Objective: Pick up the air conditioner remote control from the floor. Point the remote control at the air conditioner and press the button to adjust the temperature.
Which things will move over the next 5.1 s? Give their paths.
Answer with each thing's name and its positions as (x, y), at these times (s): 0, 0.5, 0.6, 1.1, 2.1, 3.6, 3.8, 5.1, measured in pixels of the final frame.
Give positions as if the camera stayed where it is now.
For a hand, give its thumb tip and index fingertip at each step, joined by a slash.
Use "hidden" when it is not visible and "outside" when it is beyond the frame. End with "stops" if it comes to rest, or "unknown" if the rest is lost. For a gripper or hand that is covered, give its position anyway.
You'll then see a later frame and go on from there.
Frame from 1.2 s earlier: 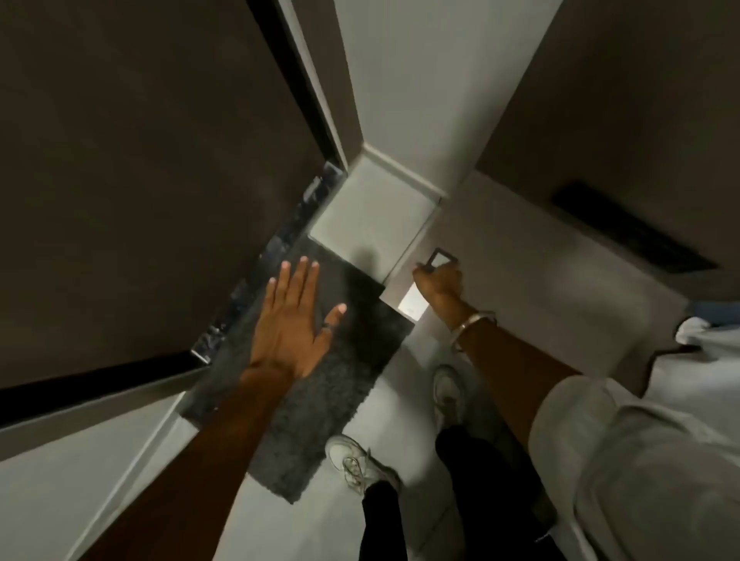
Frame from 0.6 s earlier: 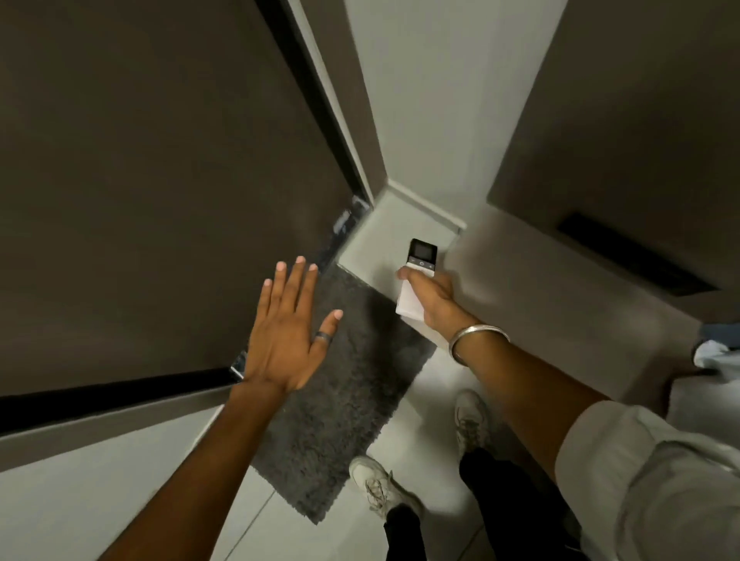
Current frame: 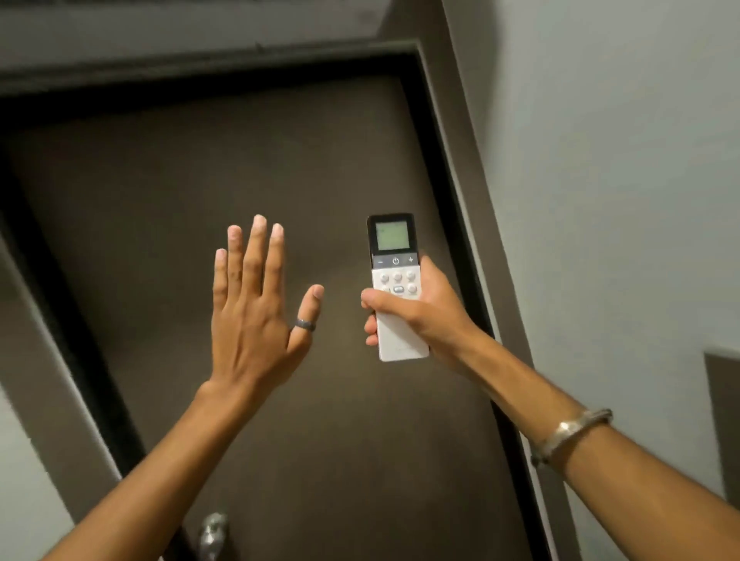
white air conditioner remote control: (398, 287) (237, 166) (216, 148) (148, 116) (174, 130) (196, 135) (199, 141) (211, 147)
left hand: (311, 285)/(269, 230) (138, 183)/(42, 91) (102, 174)/outside (21, 128)/outside (56, 139)/outside (61, 143)/outside (51, 137)/outside (71, 142)/outside
right hand: (364, 302)/(385, 274) (199, 155)/(210, 143) (189, 128)/(187, 130) (109, 80)/(113, 82) (138, 102)/(151, 92) (182, 86)/(163, 148) (189, 85)/(181, 130) (203, 101)/(193, 145)

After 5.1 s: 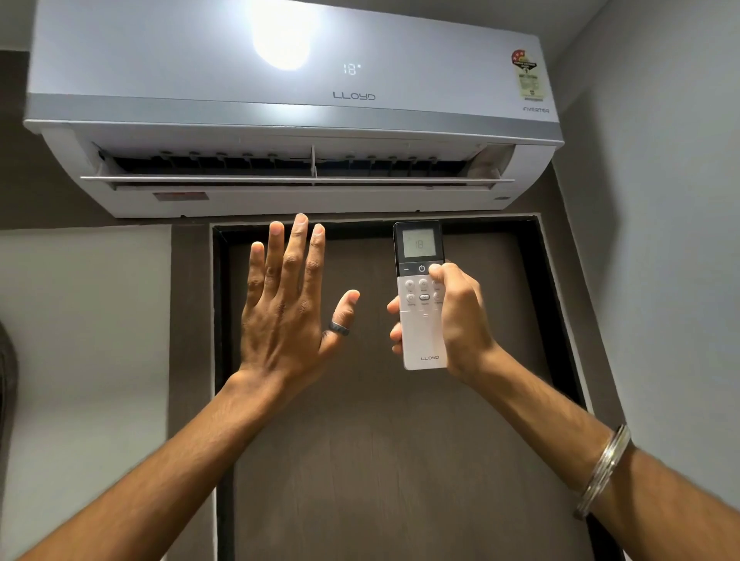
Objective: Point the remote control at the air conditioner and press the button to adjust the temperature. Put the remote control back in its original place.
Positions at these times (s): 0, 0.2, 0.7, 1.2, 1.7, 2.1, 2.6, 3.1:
white air conditioner remote control: (422, 295) (419, 298) (422, 305) (428, 311) (450, 312) (513, 516) outside outside
left hand: (351, 287)/(311, 227) (349, 293)/(308, 232) (347, 302)/(309, 240) (356, 302)/(320, 241) (374, 315)/(342, 258) (459, 523)/(425, 455) outside outside
right hand: (432, 268)/(404, 289) (431, 270)/(406, 292) (432, 280)/(407, 296) (436, 281)/(413, 301) (412, 308)/(442, 290) (487, 502)/(517, 489) outside outside

